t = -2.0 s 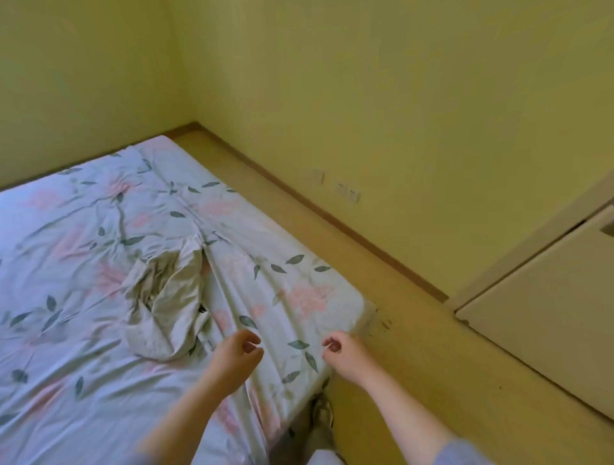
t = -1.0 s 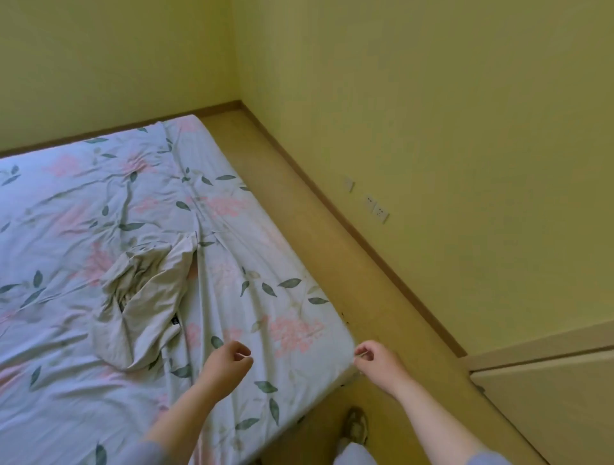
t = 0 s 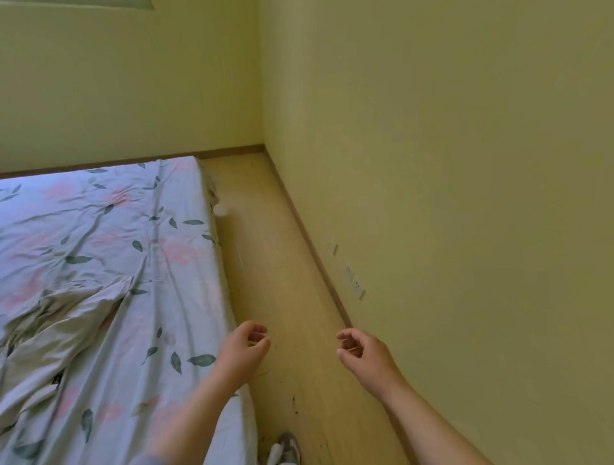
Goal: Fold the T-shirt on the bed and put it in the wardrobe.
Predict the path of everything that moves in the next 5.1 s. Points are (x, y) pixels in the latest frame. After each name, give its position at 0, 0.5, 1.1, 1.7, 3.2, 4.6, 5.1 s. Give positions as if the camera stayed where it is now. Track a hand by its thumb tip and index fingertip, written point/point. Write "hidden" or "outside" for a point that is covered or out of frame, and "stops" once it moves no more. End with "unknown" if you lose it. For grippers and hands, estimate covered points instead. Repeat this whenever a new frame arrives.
cream T-shirt: (53, 340) (53, 340) (53, 340) (53, 340) (53, 340) (88, 241) (15, 160)
left hand: (268, 334)/(267, 330) (264, 256)/(262, 252) (234, 208)/(231, 207) (166, 198)/(163, 199) (122, 268)/(120, 269) (66, 233)/(60, 235) (43, 96)/outside
right hand: (337, 350)/(334, 341) (321, 254)/(317, 249) (271, 182)/(267, 181) (190, 167)/(184, 168) (96, 246)/(91, 252) (16, 191)/(5, 194) outside

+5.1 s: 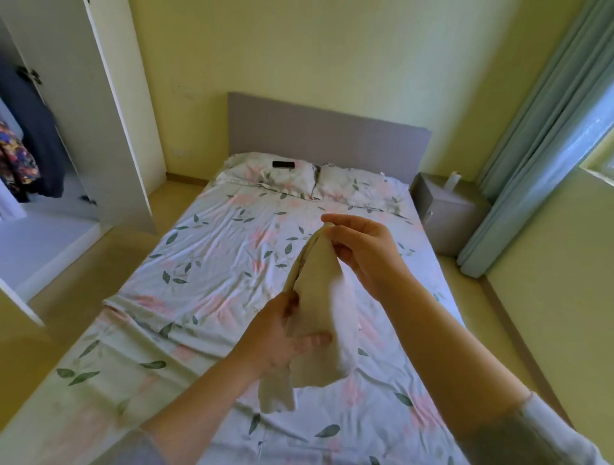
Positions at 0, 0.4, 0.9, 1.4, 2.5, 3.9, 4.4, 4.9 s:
cream T-shirt: (319, 312) (325, 321) (308, 302) (291, 290) (339, 318) (287, 294) (319, 322) (360, 331)
left hand: (333, 340)/(308, 295) (323, 259)/(307, 277) (327, 192)/(315, 215) (303, 141)/(317, 159) (356, 236)/(344, 234) (316, 121)/(318, 128) (280, 160)/(282, 168) (299, 178)/(304, 189)
right hand: (327, 232)/(322, 221) (376, 203)/(374, 185) (373, 267)/(374, 245) (334, 275)/(336, 251) (368, 182)/(364, 188) (355, 305)/(357, 319) (432, 285)/(416, 300) (472, 275)/(479, 272)

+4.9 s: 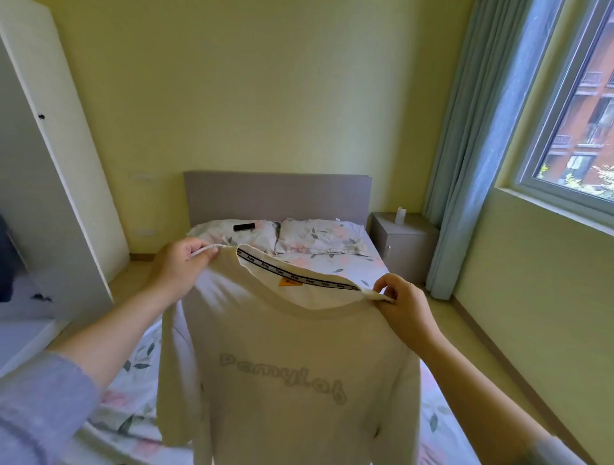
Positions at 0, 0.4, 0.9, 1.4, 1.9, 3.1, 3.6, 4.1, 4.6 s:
cream T-shirt: (288, 374) (340, 392) outside outside outside outside outside outside outside
left hand: (215, 248)/(220, 256) (239, 280)/(215, 304) (193, 384)/(179, 436) outside outside outside outside outside outside
right hand: (375, 301)/(376, 298) (428, 303)/(432, 314) (533, 429)/outside outside outside outside/(352, 451) outside (268, 441)/(269, 436) (252, 448)/(253, 438)

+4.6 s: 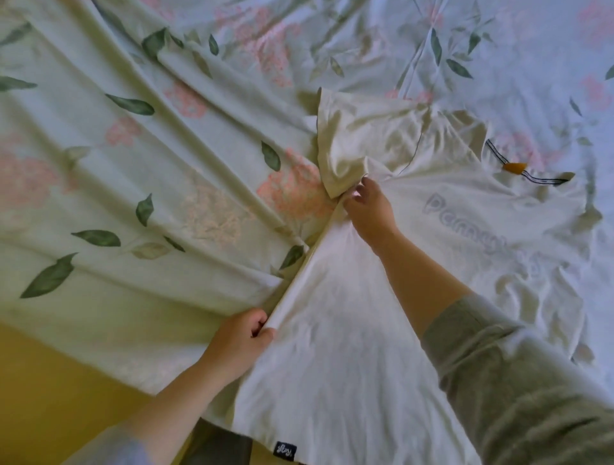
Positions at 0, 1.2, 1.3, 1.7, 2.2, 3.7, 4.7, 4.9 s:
cream T-shirt: (393, 312) (416, 314) (416, 314) (416, 314) (451, 303) (453, 315) (452, 337) (440, 331)
left hand: (273, 327)/(258, 337) (340, 400)/(340, 405) (384, 401)/(386, 408) (520, 392)/(519, 393) (557, 337)/(554, 328) (530, 417)/(557, 364) outside/(540, 450) outside/(512, 459)
right hand: (349, 198)/(351, 184) (469, 425)/(461, 402) (515, 451)/(506, 426) (594, 423)/(575, 419) outside outside outside outside

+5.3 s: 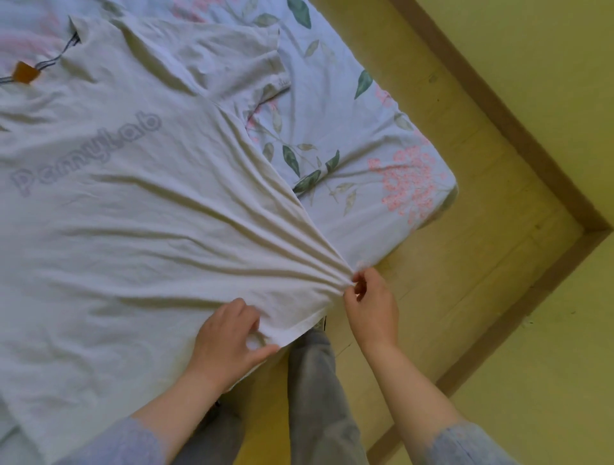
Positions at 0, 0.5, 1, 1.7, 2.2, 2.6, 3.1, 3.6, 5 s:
cream T-shirt: (149, 235) (145, 227) (137, 237) (137, 237) (124, 197) (150, 174) (171, 157) (154, 145) (110, 224)
left hand: (275, 353)/(251, 333) (234, 372)/(238, 372) (191, 337)/(193, 346) (195, 172)/(201, 170) (213, 80)/(210, 76) (241, 32)/(235, 22) outside outside (91, 158)/(95, 146)
right hand: (352, 287)/(351, 283) (282, 341)/(279, 337) (264, 312)/(258, 310) (284, 110)/(277, 112) (286, 36)/(290, 54) (273, 82)/(285, 84) (286, 84)/(295, 88) (289, 77)/(293, 77) (174, 130)/(166, 130)

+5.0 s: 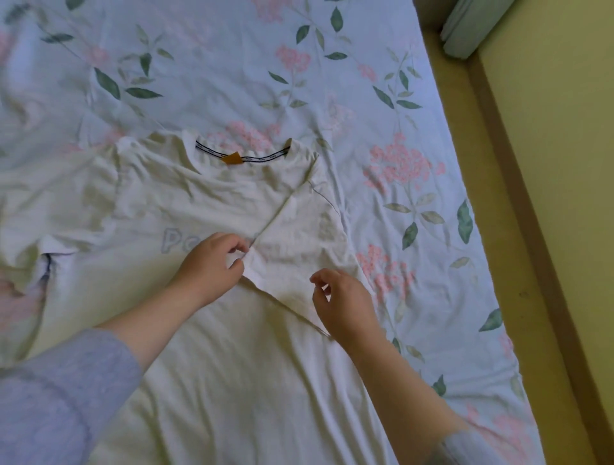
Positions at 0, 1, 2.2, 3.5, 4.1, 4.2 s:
cream T-shirt: (211, 331) (146, 306) (67, 308) (203, 303) (226, 285) (227, 281)
left hand: (236, 260)/(245, 251) (17, 266)/(32, 286) outside (170, 206)/(172, 202) (202, 194)/(206, 173) (207, 192)/(206, 162)
right hand: (320, 286)/(310, 276) (28, 188)/(23, 174) outside (299, 198)/(289, 189) (333, 173)/(334, 174) (333, 175)/(332, 174)

